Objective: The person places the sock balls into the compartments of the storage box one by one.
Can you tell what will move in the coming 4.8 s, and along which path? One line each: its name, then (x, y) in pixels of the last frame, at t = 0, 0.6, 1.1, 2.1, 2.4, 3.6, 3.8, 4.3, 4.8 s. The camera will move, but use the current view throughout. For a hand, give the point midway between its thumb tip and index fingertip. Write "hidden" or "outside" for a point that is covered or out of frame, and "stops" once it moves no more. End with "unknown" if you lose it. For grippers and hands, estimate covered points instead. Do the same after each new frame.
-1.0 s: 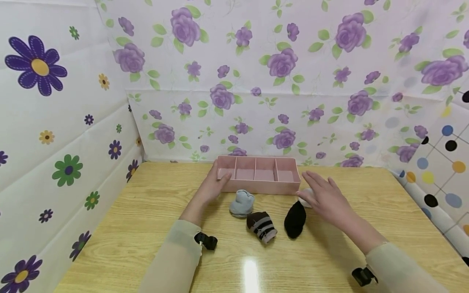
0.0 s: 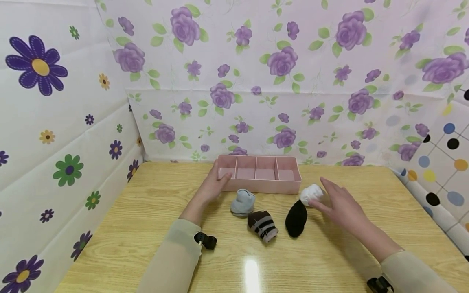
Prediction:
white sock ball: (311, 195) (311, 195) (309, 193) (310, 189) (311, 189) (305, 170) (301, 168) (293, 166) (289, 167)
right hand: (310, 188) (306, 192) (303, 189) (305, 188) (305, 187) (300, 170) (296, 168) (289, 165) (285, 165)

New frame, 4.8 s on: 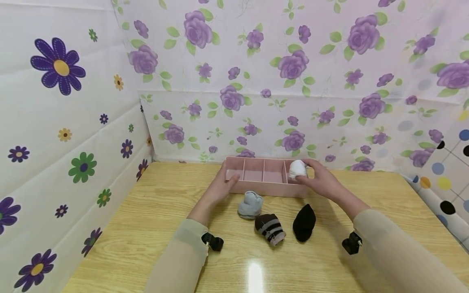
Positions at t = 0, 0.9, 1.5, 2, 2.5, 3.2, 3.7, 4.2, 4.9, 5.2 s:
right hand: (294, 168) (290, 168) (297, 169) (305, 177) (309, 192) (311, 209) (309, 218) (303, 219) (297, 216) (295, 213)

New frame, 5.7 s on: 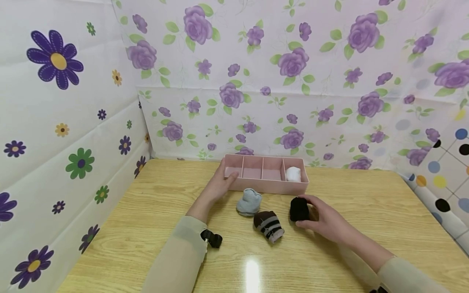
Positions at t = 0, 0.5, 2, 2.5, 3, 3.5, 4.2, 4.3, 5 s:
black sock ball: (299, 210) (300, 209) (293, 182) (288, 171) (284, 167) (280, 166) (277, 168) (276, 168) (270, 174)
right hand: (293, 206) (294, 205) (289, 178) (284, 167) (280, 163) (275, 163) (272, 163) stops

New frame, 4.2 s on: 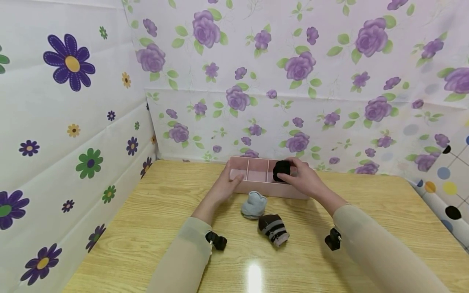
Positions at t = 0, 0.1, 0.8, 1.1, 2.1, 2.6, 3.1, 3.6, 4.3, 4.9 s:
right hand: (277, 166) (277, 167) (277, 167) (278, 167) (284, 177) (285, 193) (282, 218) (278, 228) (272, 227) (272, 225)

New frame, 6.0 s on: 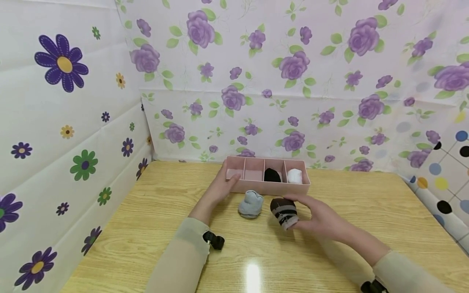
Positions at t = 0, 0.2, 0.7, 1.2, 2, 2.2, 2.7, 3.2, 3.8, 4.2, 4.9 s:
brown and gray striped sock ball: (284, 212) (286, 205) (284, 187) (278, 175) (269, 166) (267, 164) (262, 165) (260, 164) (256, 165) (255, 167) (252, 173)
right hand: (282, 209) (284, 203) (282, 187) (275, 175) (264, 165) (262, 164) (258, 165) (256, 163) stops

